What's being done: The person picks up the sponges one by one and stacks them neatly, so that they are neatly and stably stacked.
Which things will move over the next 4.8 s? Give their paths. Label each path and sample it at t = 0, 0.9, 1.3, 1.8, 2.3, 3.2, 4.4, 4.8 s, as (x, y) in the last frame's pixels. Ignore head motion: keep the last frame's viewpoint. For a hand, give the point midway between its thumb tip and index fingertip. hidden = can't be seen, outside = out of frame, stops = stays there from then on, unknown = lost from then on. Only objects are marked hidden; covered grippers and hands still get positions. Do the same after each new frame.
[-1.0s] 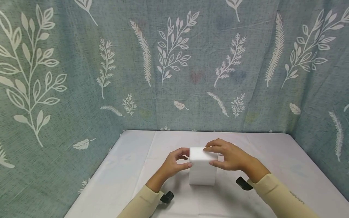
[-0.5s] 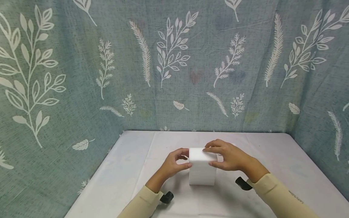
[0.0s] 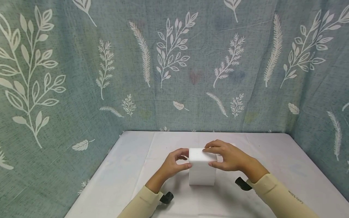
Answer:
right hand: (200, 158) (202, 154) (208, 148) (215, 150) (220, 149) stops

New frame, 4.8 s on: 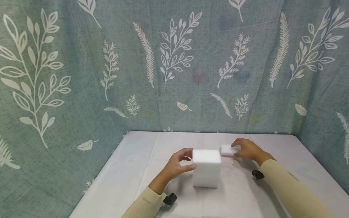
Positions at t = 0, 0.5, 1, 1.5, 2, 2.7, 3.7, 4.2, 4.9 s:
white rectangular sponge: (232, 150) (234, 145) (233, 141) (227, 140) (224, 140) (218, 144) (208, 153) stops
right hand: (225, 151) (227, 147) (226, 144) (222, 143) (219, 144) (213, 148) (203, 155) stops

